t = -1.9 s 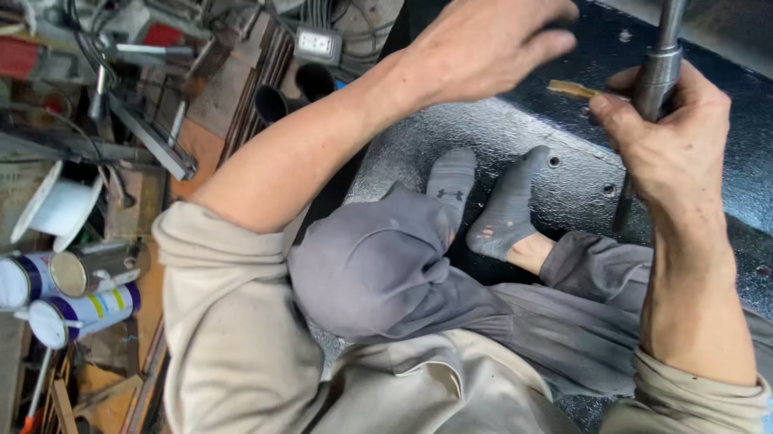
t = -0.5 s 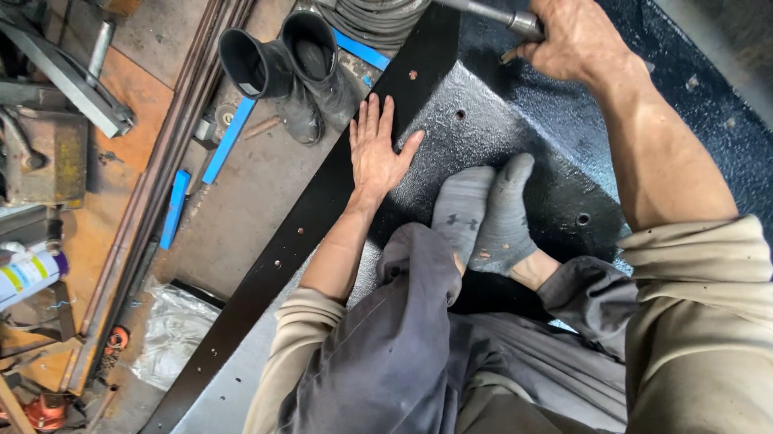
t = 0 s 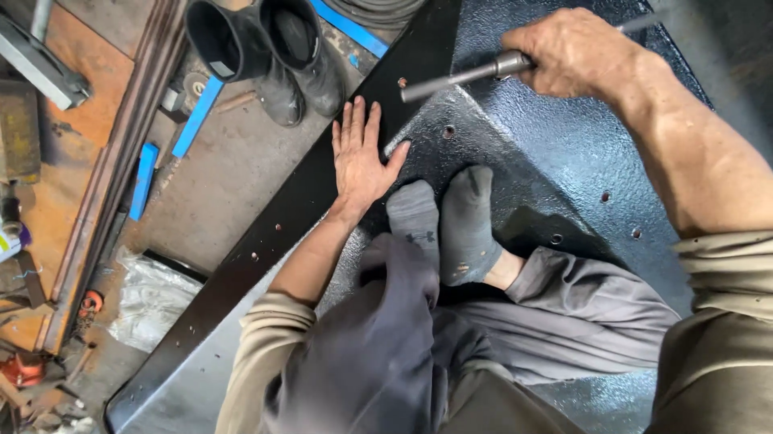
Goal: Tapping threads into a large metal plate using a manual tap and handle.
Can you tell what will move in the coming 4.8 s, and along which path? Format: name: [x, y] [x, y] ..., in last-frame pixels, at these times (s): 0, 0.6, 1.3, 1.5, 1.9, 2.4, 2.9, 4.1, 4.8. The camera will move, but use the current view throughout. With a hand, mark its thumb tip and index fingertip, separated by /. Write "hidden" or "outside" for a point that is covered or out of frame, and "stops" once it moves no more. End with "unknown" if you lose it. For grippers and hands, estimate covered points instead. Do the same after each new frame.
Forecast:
steel tap wrench with gold tap: [531, 58] [539, 66] [562, 118] [550, 98] [535, 86] [565, 108] [547, 85] [569, 106] [553, 99]
left hand: [406, 146]/[373, 103] [560, 160]/[561, 152] [487, 170]/[502, 176] [464, 109]/[480, 119] [556, 184]/[564, 188] [519, 186]/[533, 189] [549, 208]/[566, 203] [443, 101]/[423, 65] [435, 105]/[410, 71]
right hand: [533, 67]/[522, 64] [505, 62]/[528, 60] [575, 115]/[547, 104] [533, 117]/[548, 112] [500, 93]/[527, 96] [575, 108]/[573, 98] [506, 95]/[530, 92] outside unknown

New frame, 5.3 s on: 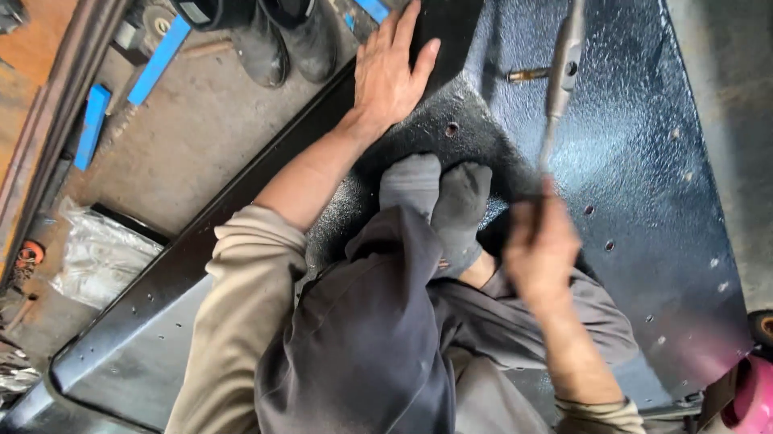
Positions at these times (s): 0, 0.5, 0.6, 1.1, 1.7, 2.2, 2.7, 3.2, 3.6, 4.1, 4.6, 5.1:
steel tap wrench with gold tap: [566, 68] [557, 95] [555, 99] [557, 84] [549, 79] [545, 80] [560, 88] [553, 79] [552, 80] [540, 90] [534, 87] [547, 77]
left hand: [434, 52]/[412, 7] [432, 60]/[413, 10] [430, 61]/[411, 13] [424, 61]/[404, 12] [425, 58]/[404, 12] [421, 49]/[403, 2] [429, 50]/[411, 0] [427, 47]/outside [422, 47]/outside [421, 50]/[399, 8] [416, 49]/[396, 9] [418, 48]/[396, 3]

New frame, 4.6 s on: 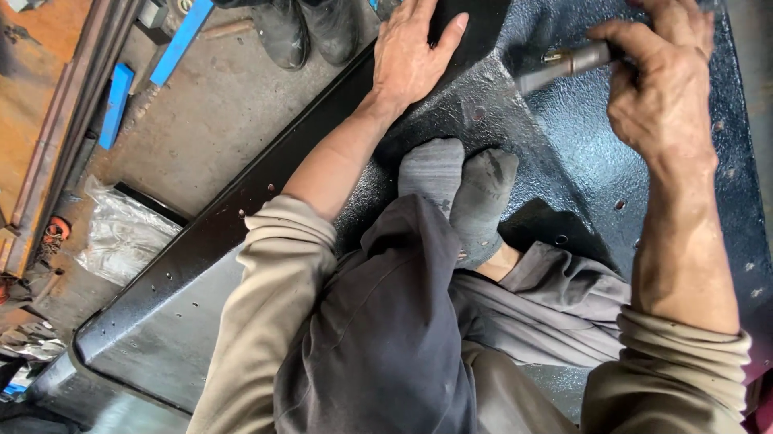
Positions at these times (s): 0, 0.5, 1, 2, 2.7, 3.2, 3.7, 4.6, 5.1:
steel tap wrench with gold tap: [597, 54] [614, 42] [611, 44] [597, 57] [587, 62] [612, 23] [569, 67] [519, 43] outside
left hand: [462, 25]/outside [463, 23]/outside [462, 21]/outside [457, 26]/outside [455, 25]/outside [452, 23]/outside [455, 25]/outside [419, 10]/outside outside
right hand: [617, 66]/[604, 31] [598, 46]/outside [603, 55]/[630, 10] [608, 59]/[673, 11] [594, 69]/[560, 70] [582, 13]/outside [569, 71]/[551, 58] [507, 63]/[515, 20] [434, 26]/outside

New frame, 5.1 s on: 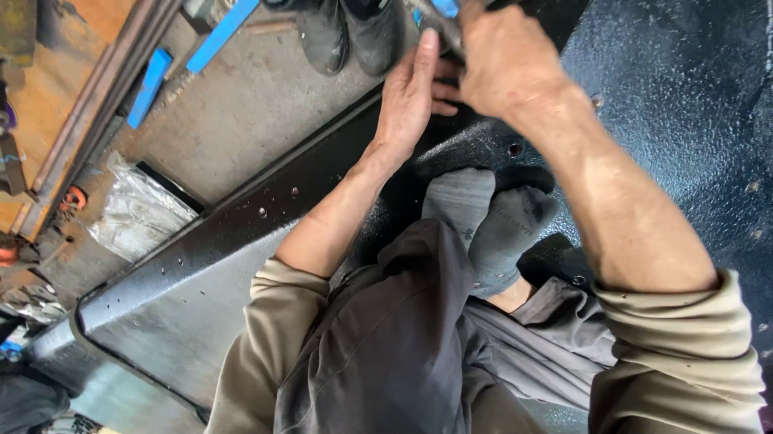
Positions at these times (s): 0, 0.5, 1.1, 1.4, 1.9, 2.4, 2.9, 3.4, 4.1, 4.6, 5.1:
steel tap wrench with gold tap: [459, 39] [437, 53] [447, 42] [467, 58] [453, 48] [449, 43] [442, 42] [455, 31] [465, 19] [454, 17] [443, 7]
left hand: [421, 35]/[441, 34] [454, 11]/[444, 26] [483, 44]/[474, 24] [482, 77]/[478, 53] [449, 25]/outside [460, 6]/outside [453, 6]/outside outside outside outside outside
right hand: [470, 67]/[472, 21] [513, 86]/[533, 42] [610, 160]/[644, 142] [620, 98]/[623, 69] [555, 83]/[556, 82] [531, 99]/[533, 97] [435, 174]/[469, 126] [406, 178]/[452, 119] [392, 157]/[397, 128] [549, 198]/[558, 170] [634, 193]/[663, 181]

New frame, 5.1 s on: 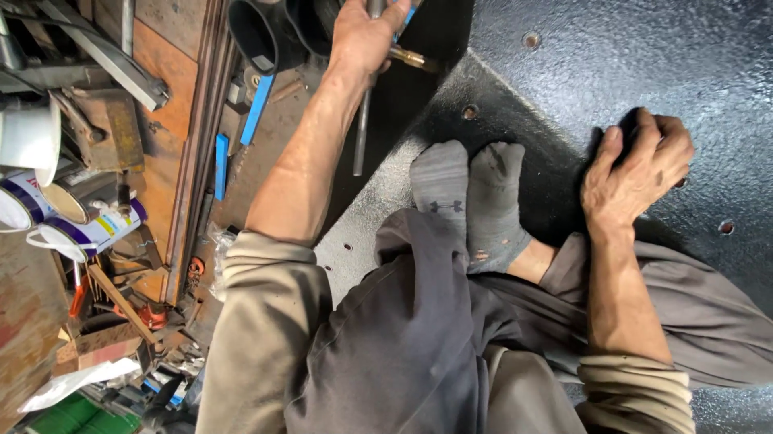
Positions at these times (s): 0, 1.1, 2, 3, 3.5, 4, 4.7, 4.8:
steel tap wrench with gold tap: [371, 43] [375, 49] [385, 57] [377, 43] [375, 54] [372, 51] [378, 43] [381, 42]
left hand: outside/[396, 14] [409, 35]/[390, 34] [415, 31]/outside [385, 67]/[379, 5] [365, 72]/[398, 40] [395, 30]/[364, 27] [395, 64]/[408, 28] [399, 68]/[414, 18]

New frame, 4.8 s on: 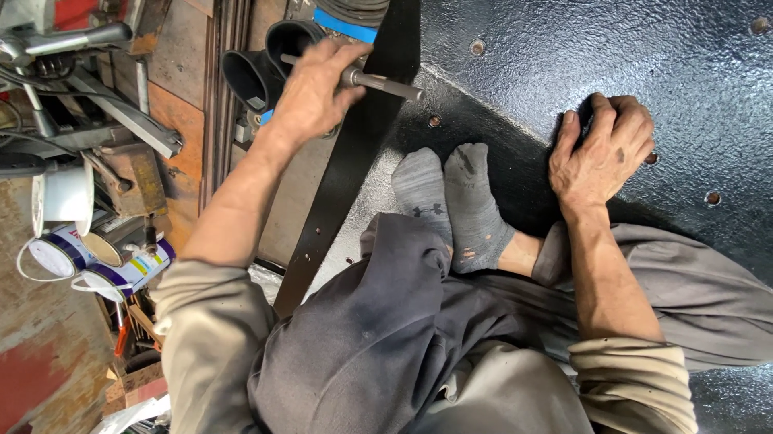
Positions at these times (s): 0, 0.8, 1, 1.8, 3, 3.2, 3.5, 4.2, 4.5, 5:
steel tap wrench with gold tap: [338, 72] [344, 66] [341, 65] [342, 72] [346, 71] [353, 67] [360, 64] [351, 64] [353, 81] [356, 86]
left hand: [359, 93]/[364, 48] [363, 54]/[342, 42] [355, 83]/[355, 45] [362, 62]/[308, 37] [358, 53]/[350, 59] [360, 53]/[349, 50] [371, 66]/[351, 20] [359, 77]/[362, 59] [353, 92]/[377, 67] [352, 70]/[335, 51]
right hand: [572, 122]/[597, 101] [576, 120]/[599, 100] [576, 121]/[599, 100] [576, 120]/[599, 100] [578, 125]/[599, 105] [582, 122]/[602, 106] [579, 126]/[601, 103] [534, 81]/[539, 67] [396, 126]/[398, 108] [381, 161]/[387, 134]

